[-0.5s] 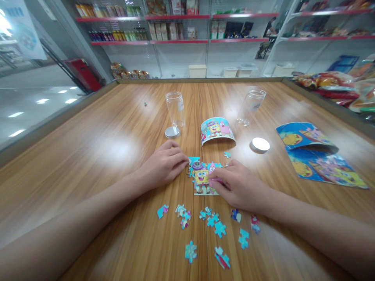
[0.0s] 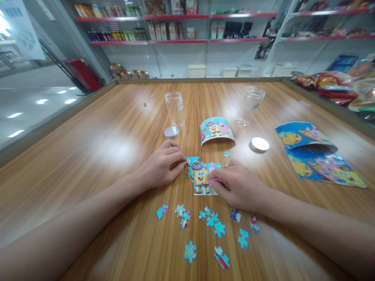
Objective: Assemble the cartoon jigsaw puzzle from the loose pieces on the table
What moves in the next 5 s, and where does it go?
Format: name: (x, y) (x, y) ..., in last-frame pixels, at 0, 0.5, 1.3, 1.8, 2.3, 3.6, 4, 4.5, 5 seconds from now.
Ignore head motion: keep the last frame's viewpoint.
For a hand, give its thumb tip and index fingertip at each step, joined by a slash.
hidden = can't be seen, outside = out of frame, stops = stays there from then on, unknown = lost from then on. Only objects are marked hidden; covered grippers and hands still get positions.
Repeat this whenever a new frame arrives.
small pale turquoise puzzle piece: (189, 162) (190, 162) (187, 162) (188, 162) (188, 162) (187, 161) (187, 161) (182, 159) (180, 166)
left hand: (184, 164)/(187, 164) (187, 166)/(188, 165) (184, 159)/(187, 159) (184, 160)/(189, 159) (185, 165)/(187, 164) (182, 164)/(183, 162) (181, 161)/(185, 158) (181, 161)/(182, 158) (180, 167)/(181, 164)

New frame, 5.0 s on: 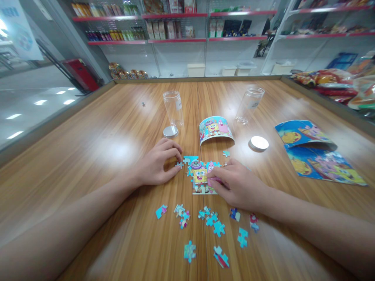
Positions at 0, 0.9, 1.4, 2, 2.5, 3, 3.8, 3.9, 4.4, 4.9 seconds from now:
left hand: (179, 167)/(180, 163) (177, 172)/(188, 166) (177, 174)/(191, 169) (178, 179)/(196, 172) stops
right hand: (212, 181)/(213, 183) (212, 180)/(215, 183) (212, 181)/(213, 182) (213, 180)/(214, 183) (224, 158)/(223, 159) (229, 156)/(228, 155) stops

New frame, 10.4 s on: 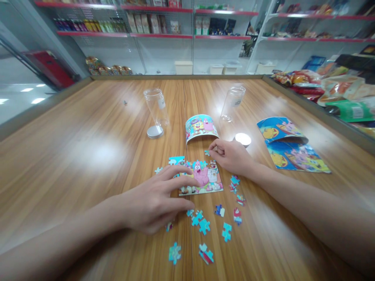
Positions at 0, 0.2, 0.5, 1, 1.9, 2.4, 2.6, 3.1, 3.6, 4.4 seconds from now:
turquoise patterned puzzle piece: (190, 212) (189, 212) (187, 214) (191, 209) (181, 185) (176, 174) stops
left hand: (178, 207)/(194, 209) (180, 210)/(187, 203) (180, 208)/(187, 203) (183, 210)/(190, 205) (183, 199)/(185, 196) (171, 169)/(173, 167) (172, 179)/(174, 174) (171, 182)/(169, 172) (172, 182)/(167, 173) (167, 178)/(171, 176)

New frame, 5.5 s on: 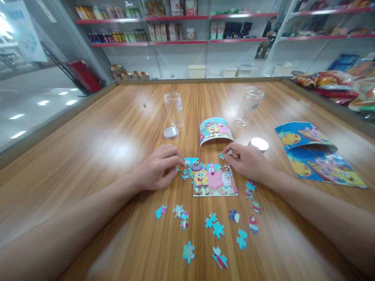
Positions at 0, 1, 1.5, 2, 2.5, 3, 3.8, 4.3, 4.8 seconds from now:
small pale turquoise puzzle piece: (178, 169) (178, 169) (177, 166) (180, 164) (185, 164) (186, 165) (185, 166) (186, 167) (179, 169)
left hand: (173, 168)/(184, 169) (172, 160)/(171, 163) (176, 170)/(173, 165) (176, 168)/(175, 163) (182, 165)/(181, 163) (183, 165)/(183, 165) (183, 171)/(189, 163) (182, 173)/(185, 169) (177, 172)/(181, 167)

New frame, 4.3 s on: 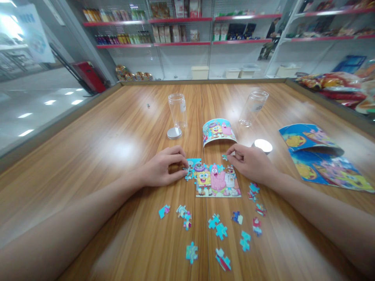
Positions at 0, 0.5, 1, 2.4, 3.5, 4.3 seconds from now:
left hand: (185, 173)/(188, 169) (180, 172)/(184, 167) (179, 172)/(182, 167) (182, 170)/(182, 165) (186, 164)/(185, 164) (183, 174)/(192, 172)

